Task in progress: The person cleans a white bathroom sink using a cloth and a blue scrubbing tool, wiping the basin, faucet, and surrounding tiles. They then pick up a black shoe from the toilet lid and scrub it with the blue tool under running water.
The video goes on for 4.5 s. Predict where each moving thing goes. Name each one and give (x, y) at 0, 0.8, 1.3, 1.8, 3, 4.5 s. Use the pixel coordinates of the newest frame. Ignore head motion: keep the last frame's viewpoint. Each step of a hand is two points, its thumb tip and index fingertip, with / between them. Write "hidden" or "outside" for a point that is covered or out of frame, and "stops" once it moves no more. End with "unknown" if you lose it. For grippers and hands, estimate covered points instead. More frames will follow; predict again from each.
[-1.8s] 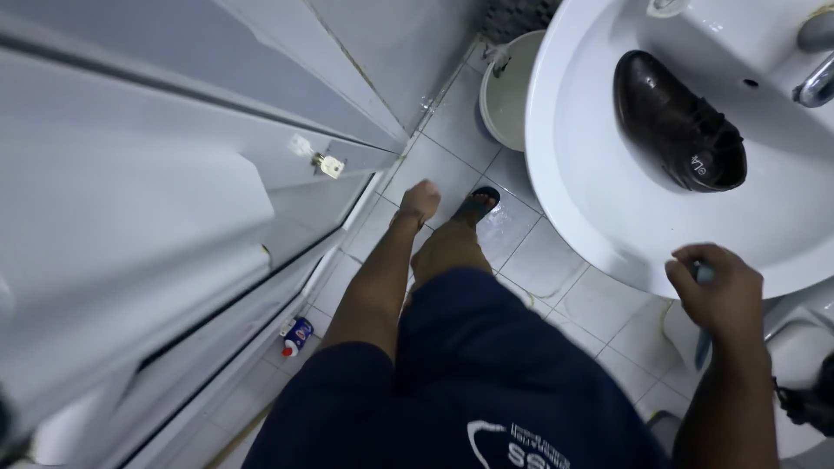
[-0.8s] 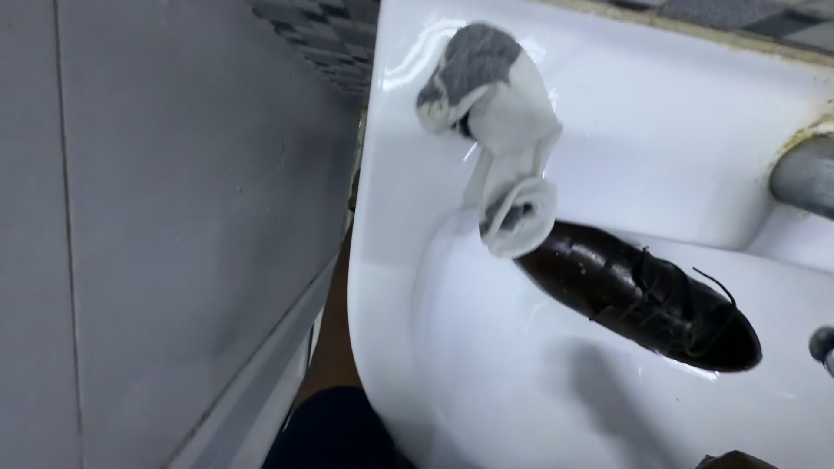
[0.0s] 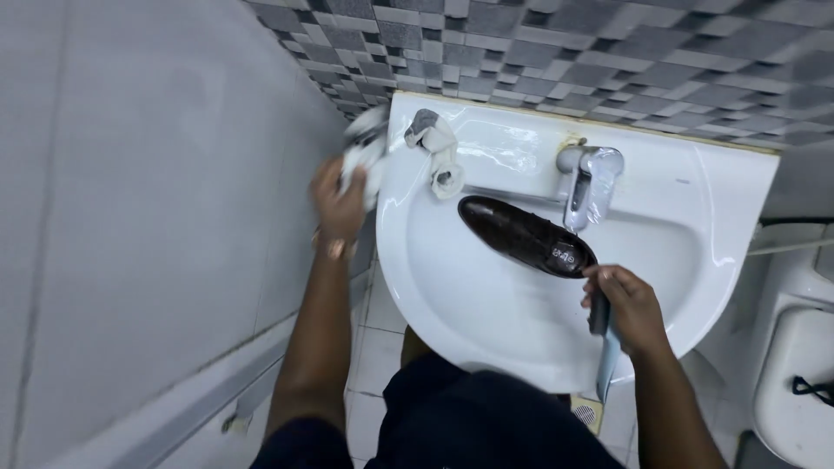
black leather shoe: (526, 237) (526, 237) (526, 237) (526, 237) (527, 184) (518, 212)
light blue scrubbing brush: (605, 336) (576, 166) (542, 210) (521, 195) (554, 232) (539, 315)
white and grey sock with black pattern: (364, 150) (491, 127) stops
chrome faucet lever: (598, 180) (581, 73) (564, 104) stops
left hand: (362, 166)/(358, 164) (529, 144)/(535, 146) (524, 158)/(526, 148) (518, 163)/(515, 157) (511, 179)/(476, 160) (482, 202)/(494, 205)
right hand: (603, 272)/(587, 277) (569, 83)/(555, 110) (536, 161)/(531, 160) (522, 154)/(535, 137) (554, 250)/(556, 217) (513, 317)/(508, 283)

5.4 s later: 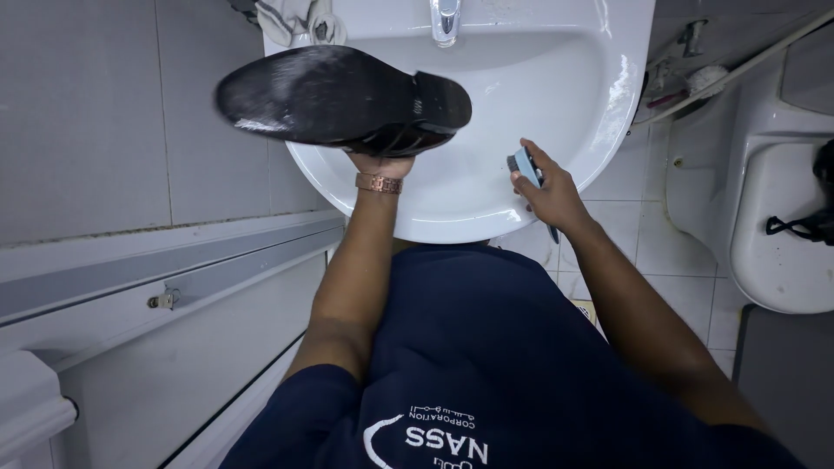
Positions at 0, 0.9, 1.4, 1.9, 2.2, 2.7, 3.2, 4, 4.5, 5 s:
black leather shoe: (345, 102) (342, 118) (366, 134) (426, 121) (444, 129) (423, 128) (402, 127) (403, 123) (393, 111) (416, 104)
light blue scrubbing brush: (532, 182) (524, 172) (530, 159) (531, 123) (485, 99) (445, 103) (524, 24) (501, 22) (452, 122) (411, 117)
left hand: (343, 114)/(372, 91) (342, 119)/(374, 98) (362, 126)/(390, 112) (397, 120)/(426, 119) (419, 123)/(439, 130) (446, 158)/(417, 82) (413, 125)/(363, 90) (406, 111)/(363, 85) (369, 102)/(356, 117) (390, 137)/(355, 116)
right hand: (514, 175)/(525, 143) (517, 160)/(525, 139) (522, 142)/(528, 130) (519, 100)/(513, 107) (465, 98)/(472, 73) (433, 100)/(431, 82) (513, 45)/outside (496, 37)/outside (455, 112)/(448, 86) (418, 129)/(402, 93)

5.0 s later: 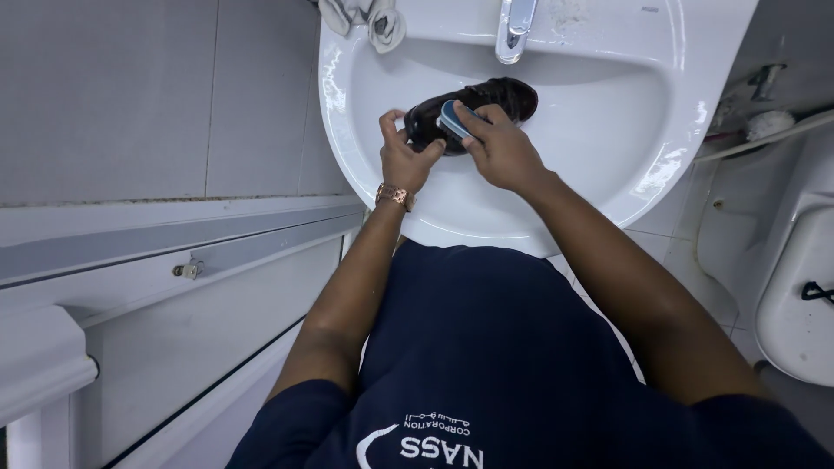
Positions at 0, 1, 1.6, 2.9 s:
black leather shoe: (469, 112) (471, 131) (469, 126) (485, 147)
light blue scrubbing brush: (464, 126) (468, 137) (475, 169) (470, 159)
left hand: (438, 142)/(406, 115) (463, 180)/(427, 145) (455, 173)/(418, 139) (440, 210)/(453, 176)
right hand: (469, 139)/(460, 100) (468, 155)/(471, 117) (476, 178)/(478, 141) (477, 167)/(475, 133)

